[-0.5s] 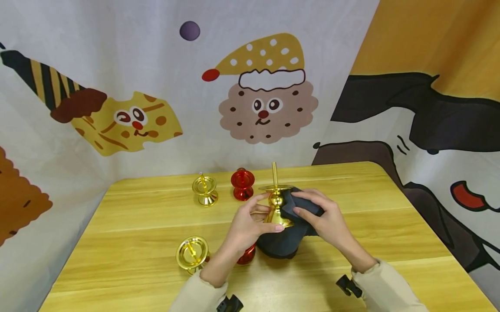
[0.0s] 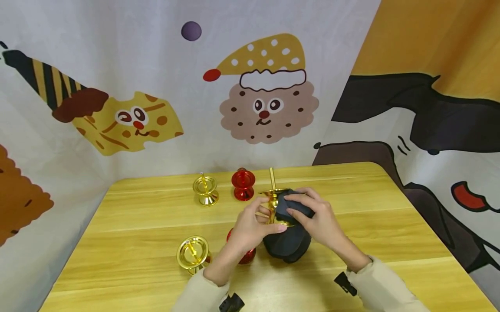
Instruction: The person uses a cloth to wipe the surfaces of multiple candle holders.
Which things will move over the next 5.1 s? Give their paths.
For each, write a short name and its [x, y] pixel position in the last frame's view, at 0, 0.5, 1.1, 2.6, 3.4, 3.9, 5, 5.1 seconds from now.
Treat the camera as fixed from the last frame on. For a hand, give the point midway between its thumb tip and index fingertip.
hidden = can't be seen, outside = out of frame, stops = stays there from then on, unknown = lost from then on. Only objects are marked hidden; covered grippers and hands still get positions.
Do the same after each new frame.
gold candle holder: [273, 205] [275, 204] [274, 204] [278, 213] [229, 190] [183, 196] [198, 216] [198, 216]
dark gray cloth: [291, 229] [290, 227] [291, 228] [290, 235] [292, 230] [296, 236] stops
left hand: [280, 212] [280, 212] [280, 213] [269, 205] [214, 182] [170, 191] [182, 202] [182, 197]
right hand: [288, 206] [290, 206] [290, 208] [294, 212] [302, 214] [309, 222] [308, 225] [308, 226]

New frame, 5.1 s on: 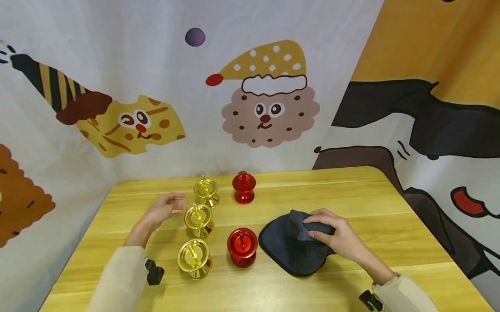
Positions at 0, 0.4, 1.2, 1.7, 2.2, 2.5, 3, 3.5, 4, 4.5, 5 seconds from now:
gold candle holder: [206, 192] [206, 192] [184, 189] [204, 178] [251, 202] [268, 212] [276, 218] [277, 221] [281, 223] [287, 224] [287, 221]
dark gray cloth: [297, 243] [296, 243] [296, 244] [298, 238] [299, 227] [294, 228] [290, 239] [290, 242] [292, 244] [305, 247] [307, 244]
left hand: [183, 200] [188, 190] [176, 182] [195, 172] [241, 197] [260, 207] [270, 215] [273, 217] [277, 217] [282, 219] [281, 220]
right hand: [308, 229] [308, 230] [308, 231] [309, 220] [306, 201] [296, 204] [288, 215] [285, 218] [287, 224] [294, 222] [299, 215]

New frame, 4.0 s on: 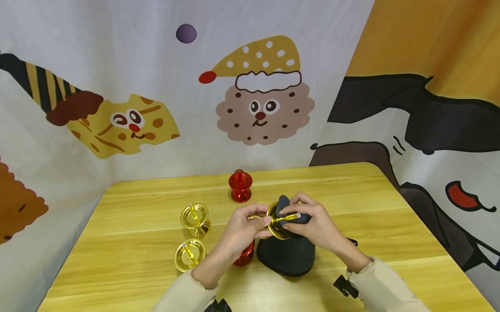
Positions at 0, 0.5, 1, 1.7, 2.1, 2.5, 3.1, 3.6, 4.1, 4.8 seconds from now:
dark gray cloth: [288, 242] [301, 245] [303, 242] [298, 236] [295, 234] [301, 237] [291, 232] [290, 231] [288, 233] [286, 232]
right hand: [283, 222] [290, 220] [295, 213] [288, 219] [287, 215] [295, 211] [293, 210] [289, 219] [287, 219] [285, 213]

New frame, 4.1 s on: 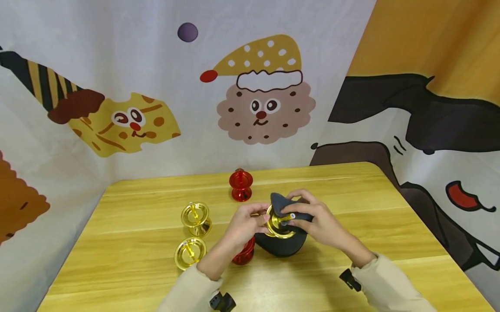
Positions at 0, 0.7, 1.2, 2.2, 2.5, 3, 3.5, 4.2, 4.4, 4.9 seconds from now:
gold candle holder: [278, 222] [275, 221] [277, 217] [271, 200] [276, 205] [280, 200] [275, 201] [276, 201] [273, 204] [272, 205]
left hand: [274, 211] [270, 208] [271, 209] [258, 192] [266, 195] [279, 207] [280, 208] [280, 207] [281, 209] [279, 213]
right hand: [288, 219] [285, 213] [289, 211] [296, 213] [294, 211] [298, 201] [289, 205] [293, 206] [288, 208] [287, 210]

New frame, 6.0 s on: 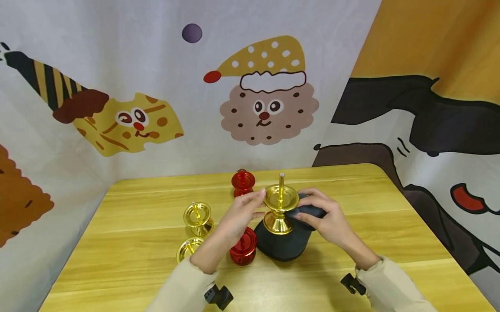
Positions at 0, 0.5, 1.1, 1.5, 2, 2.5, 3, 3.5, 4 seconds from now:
gold candle holder: [280, 207] [265, 192] [195, 167] [179, 182] [181, 196] [185, 199] [192, 193] [201, 188] [202, 189]
dark gray cloth: [289, 233] [289, 227] [296, 227] [298, 229] [298, 231] [299, 232] [298, 233] [298, 234] [327, 212]
left hand: [270, 195] [256, 183] [183, 160] [168, 177] [172, 194] [175, 200] [176, 196] [187, 192] [182, 191]
right hand: [298, 213] [299, 210] [311, 210] [315, 211] [316, 215] [314, 217] [313, 218] [313, 219] [336, 185]

